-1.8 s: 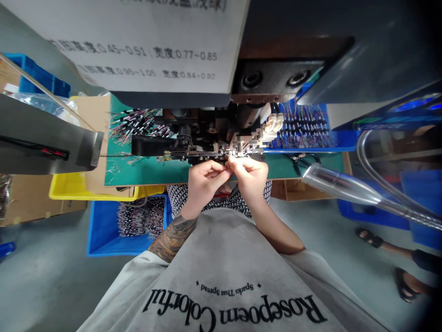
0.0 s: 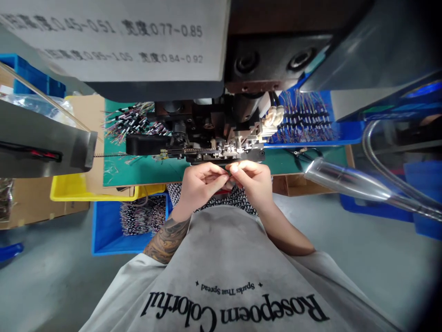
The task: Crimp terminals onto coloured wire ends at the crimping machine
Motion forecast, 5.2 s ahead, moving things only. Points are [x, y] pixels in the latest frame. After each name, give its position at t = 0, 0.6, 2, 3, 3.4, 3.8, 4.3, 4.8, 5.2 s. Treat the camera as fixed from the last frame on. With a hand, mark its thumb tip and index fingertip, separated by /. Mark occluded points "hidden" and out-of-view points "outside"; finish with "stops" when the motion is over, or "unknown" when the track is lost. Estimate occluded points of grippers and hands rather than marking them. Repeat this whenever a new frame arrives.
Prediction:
coloured wire harness with black sleeve: [229, 175] [234, 191] [248, 186] stops
left hand: [230, 176]/[227, 176] [242, 184]/[238, 187] [255, 188]/[249, 187] [257, 186]/[247, 186] [260, 189]/[247, 187] [259, 189]/[247, 188] [260, 189]/[247, 188] [258, 189]/[247, 187] [257, 188]/[245, 182]
right hand: [230, 167]/[227, 173] [243, 172]/[236, 176] [250, 176]/[247, 177] [251, 174]/[249, 177] [250, 174]/[247, 178] stops

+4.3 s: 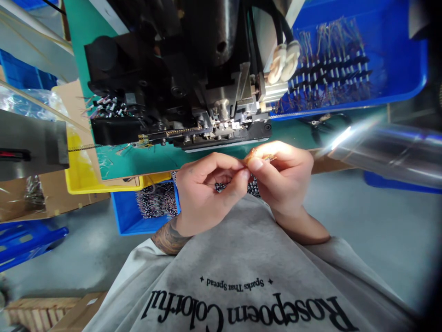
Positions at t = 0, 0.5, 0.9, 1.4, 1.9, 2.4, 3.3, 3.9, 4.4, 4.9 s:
coloured wire harness with black sleeve: [247, 172] [247, 171] [246, 171] [259, 178] [262, 177] [261, 177] [260, 171] [252, 166] [233, 165] [225, 183]
black scissors: [325, 125] [325, 125] [325, 125] [325, 125] [325, 125] [325, 125] [325, 125] [325, 125] [292, 163] [278, 180]
left hand: [261, 177]/[245, 175] [258, 176]/[245, 174] [257, 176]/[242, 168] [267, 171]/[266, 147] [274, 167]/[268, 146] [272, 169]/[268, 148] [274, 169]/[263, 148] [260, 162]/[250, 164] [238, 156]/[233, 161] [236, 167]/[232, 172]
right hand: [247, 157]/[245, 162] [245, 156]/[242, 162] [245, 157]/[243, 163] [259, 156]/[259, 164] [261, 153]/[261, 161] [258, 151]/[261, 163] [259, 152]/[263, 163] [258, 152]/[260, 160] unknown

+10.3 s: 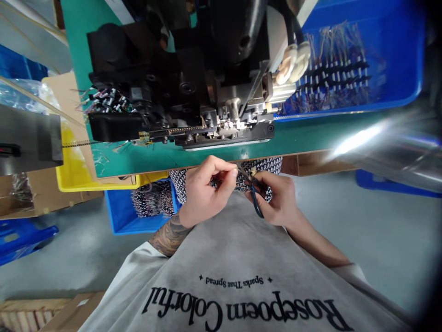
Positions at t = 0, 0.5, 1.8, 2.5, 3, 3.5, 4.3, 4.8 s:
coloured wire harness with black sleeve: [227, 178] [227, 179] [234, 192] [218, 186] [218, 185] [228, 170] [231, 157] [231, 156]
black scissors: [255, 188] [257, 188] [252, 195] [269, 192] [263, 191] [320, 126] stops
left hand: [236, 172]/[235, 172] [239, 174]/[241, 176] [235, 181]/[228, 192] [219, 187]/[221, 194] [215, 179]/[222, 185] [228, 170]/[233, 173] [232, 150]/[233, 161] [230, 149]/[231, 160]
right hand: [247, 193]/[254, 192] [250, 192]/[255, 192] [244, 193]/[238, 198] [251, 192]/[253, 195] [260, 192]/[258, 192] [305, 134]/[300, 132] [226, 131]/[222, 146] [223, 131]/[221, 146]

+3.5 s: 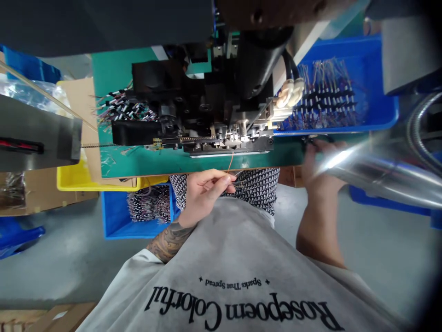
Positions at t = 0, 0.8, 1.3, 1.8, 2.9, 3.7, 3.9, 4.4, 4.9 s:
coloured wire harness with black sleeve: [230, 177] [234, 165] [234, 164] [235, 164] [237, 190] [234, 188] [234, 189] [236, 192] [237, 193]
left hand: [230, 177]/[235, 180] [235, 159]/[236, 169] stops
right hand: [299, 148]/[296, 146] [231, 143]/[226, 155] [228, 142]/[225, 155] [229, 142]/[224, 153] [231, 187]/[237, 199] [235, 174]/[236, 180] [235, 175]/[237, 181] [239, 170]/[241, 176] [238, 176]/[239, 181]

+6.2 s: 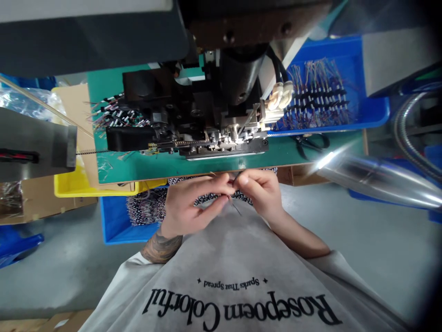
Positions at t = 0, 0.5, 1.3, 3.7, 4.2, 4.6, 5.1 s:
coloured wire harness with black sleeve: [232, 185] [235, 201] [225, 201] hidden hidden hidden hidden
coloured wire harness with black sleeve: hidden hidden hidden hidden hidden [136, 147] [134, 158]
left hand: [231, 201]/[241, 180] [203, 173]/[211, 176] [226, 168]/[225, 171] unknown
right hand: [234, 177]/[238, 194] [233, 206]/[235, 212] [225, 207]/[230, 211] unknown

